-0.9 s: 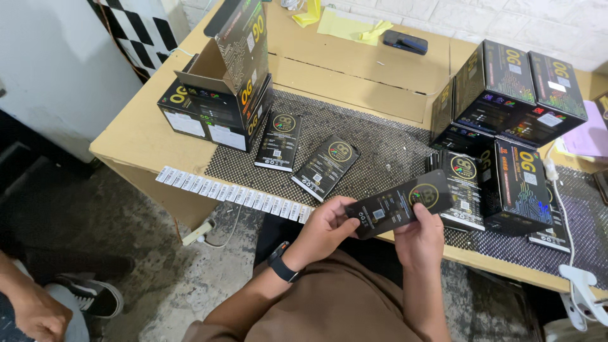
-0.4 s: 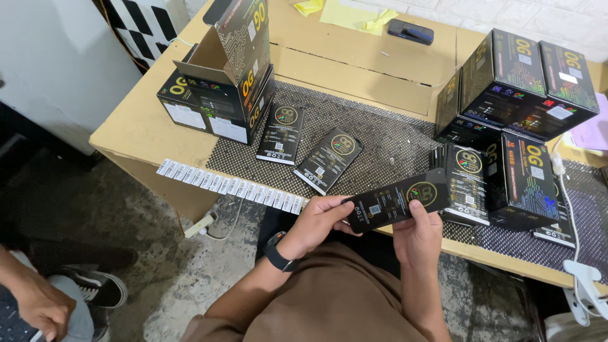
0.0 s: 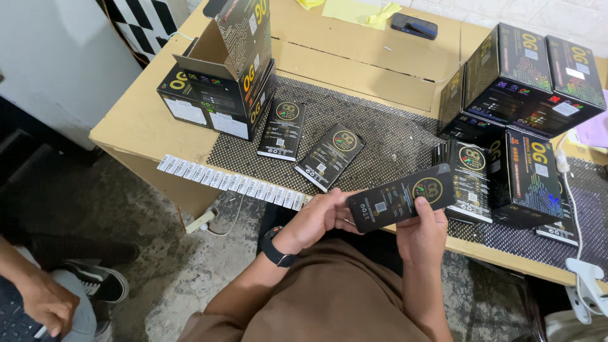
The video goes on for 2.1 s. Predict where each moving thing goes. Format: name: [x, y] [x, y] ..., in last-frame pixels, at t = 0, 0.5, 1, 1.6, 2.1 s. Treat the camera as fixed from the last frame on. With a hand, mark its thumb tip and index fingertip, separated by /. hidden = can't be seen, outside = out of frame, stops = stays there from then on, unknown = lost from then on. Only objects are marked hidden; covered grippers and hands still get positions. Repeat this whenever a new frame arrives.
phone screen panel with black printed front: [401, 199] [401, 197] [400, 200] [363, 182] [328, 159]
left hand: [342, 193]/[366, 192] [350, 200]/[364, 198] [344, 198]/[357, 178] [342, 198]/[363, 180] [326, 205]/[337, 161]
right hand: [420, 198]/[417, 192] [420, 198]/[418, 191] [417, 200]/[414, 195] [385, 239]/[382, 205] [369, 241]/[357, 227]

